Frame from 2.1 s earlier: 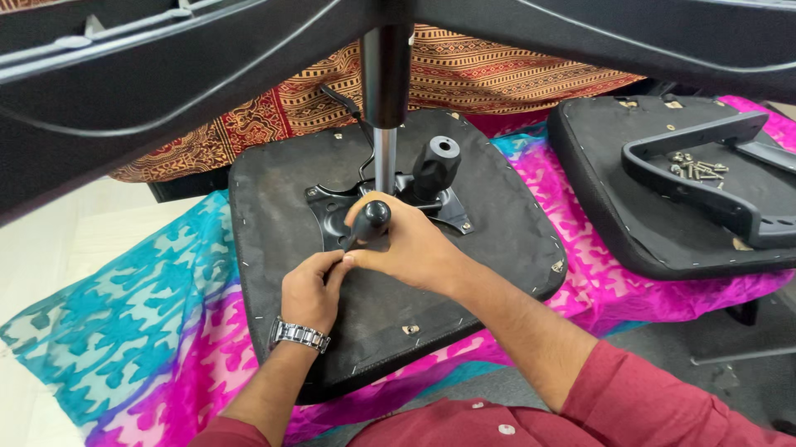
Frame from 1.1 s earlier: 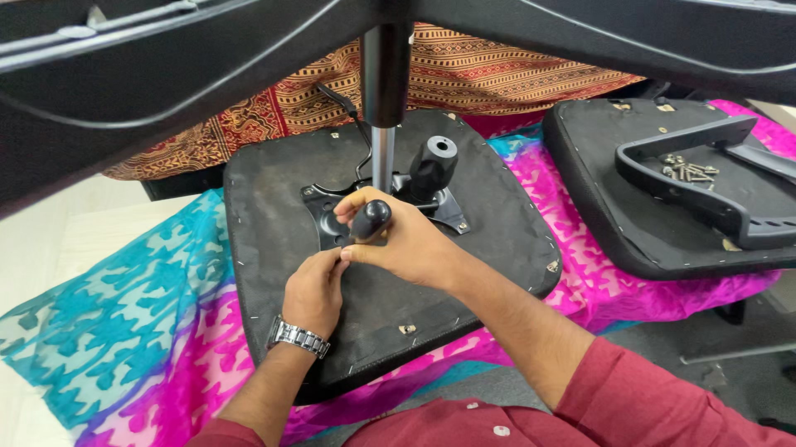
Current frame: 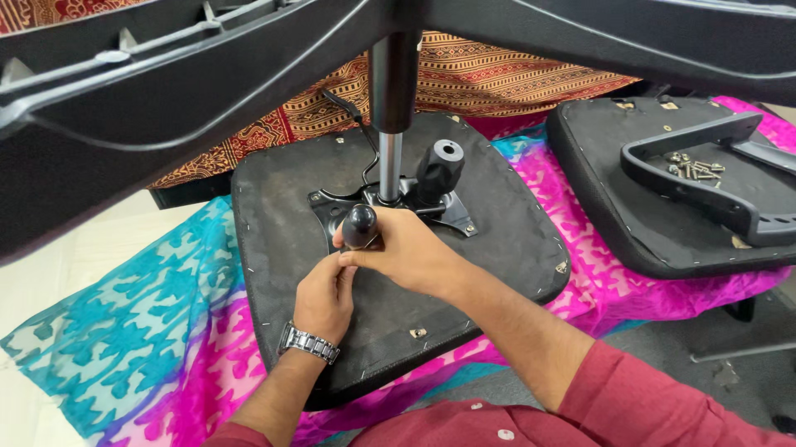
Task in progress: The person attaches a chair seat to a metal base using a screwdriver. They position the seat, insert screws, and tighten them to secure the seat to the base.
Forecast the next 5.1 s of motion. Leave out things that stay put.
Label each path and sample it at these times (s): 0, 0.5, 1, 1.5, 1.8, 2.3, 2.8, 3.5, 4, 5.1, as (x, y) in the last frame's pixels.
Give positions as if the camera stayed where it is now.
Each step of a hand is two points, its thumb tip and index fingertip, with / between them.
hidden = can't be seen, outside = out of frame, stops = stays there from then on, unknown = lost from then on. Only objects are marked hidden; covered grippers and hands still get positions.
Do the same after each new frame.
right hand: (339, 262)/(339, 241) (346, 270)/(354, 239) (348, 250)/(348, 226) (341, 256)/(351, 232) (342, 265)/(369, 241) (341, 263)/(345, 234) (341, 257)/(347, 234) (341, 250)/(341, 232) (342, 249)/(356, 231) (337, 258)/(353, 236)

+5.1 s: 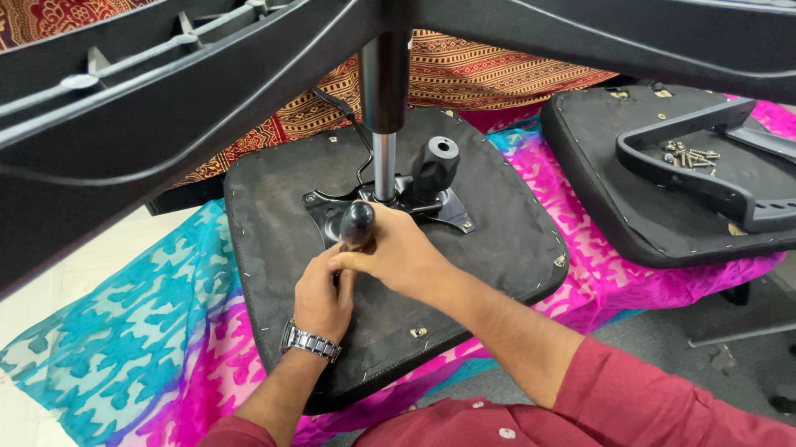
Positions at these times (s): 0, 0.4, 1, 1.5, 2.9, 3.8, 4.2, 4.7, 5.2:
black-handled screwdriver: (354, 230) (369, 212) (363, 219) (379, 223) (368, 214) (354, 211) (360, 215) (367, 209) (361, 215)
left hand: (349, 267)/(343, 247) (358, 265)/(348, 251) (353, 261)/(352, 254) (356, 264)/(352, 256) (358, 261)/(350, 255) (353, 260)/(352, 251) (355, 260)/(358, 256) (356, 260)/(350, 250) (354, 260)/(358, 256)
right hand: (336, 262)/(352, 240) (350, 246)/(364, 231) (340, 255)/(339, 238) (355, 251)/(382, 231) (348, 243)/(370, 230) (349, 248)/(338, 218) (343, 252)/(336, 233) (349, 245)/(365, 227) (348, 251)/(343, 226)

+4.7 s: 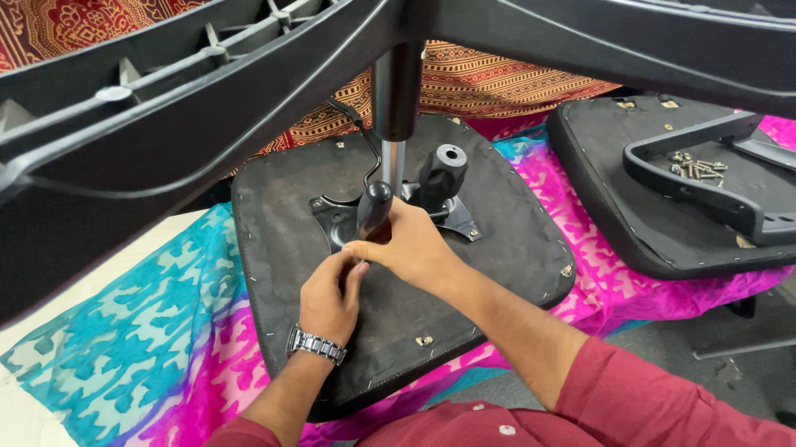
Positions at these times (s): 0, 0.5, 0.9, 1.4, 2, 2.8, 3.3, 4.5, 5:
black-handled screwdriver: (372, 214) (366, 220) (366, 216) (368, 217) (353, 207) (359, 218) (370, 220) (368, 212) (374, 218)
right hand: (354, 249)/(370, 231) (353, 256)/(348, 231) (353, 248)/(349, 225) (345, 246)/(361, 234) (347, 241)/(343, 216) (341, 254)/(339, 238) (342, 253)/(366, 236) (352, 248)/(345, 228) (347, 258)/(366, 243)

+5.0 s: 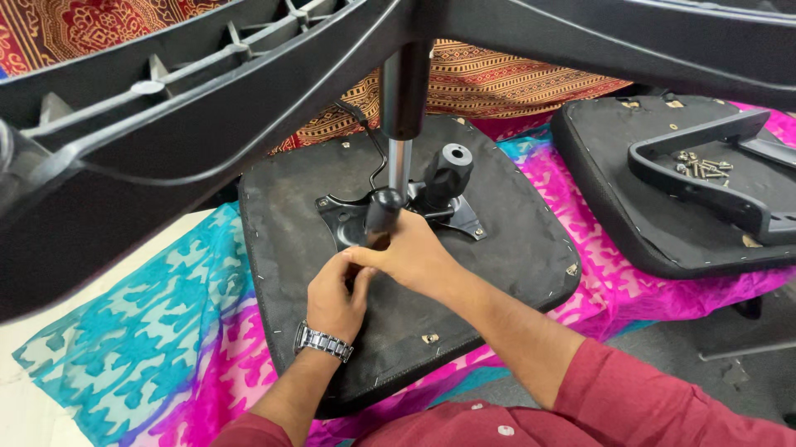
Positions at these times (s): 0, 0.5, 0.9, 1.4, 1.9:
black-handled screwdriver: (381, 217) (361, 221) (366, 214) (373, 217) (382, 214)
right hand: (355, 257)/(373, 242) (348, 265)/(347, 232) (351, 261)/(345, 230) (352, 246)/(367, 237) (358, 255)/(362, 220)

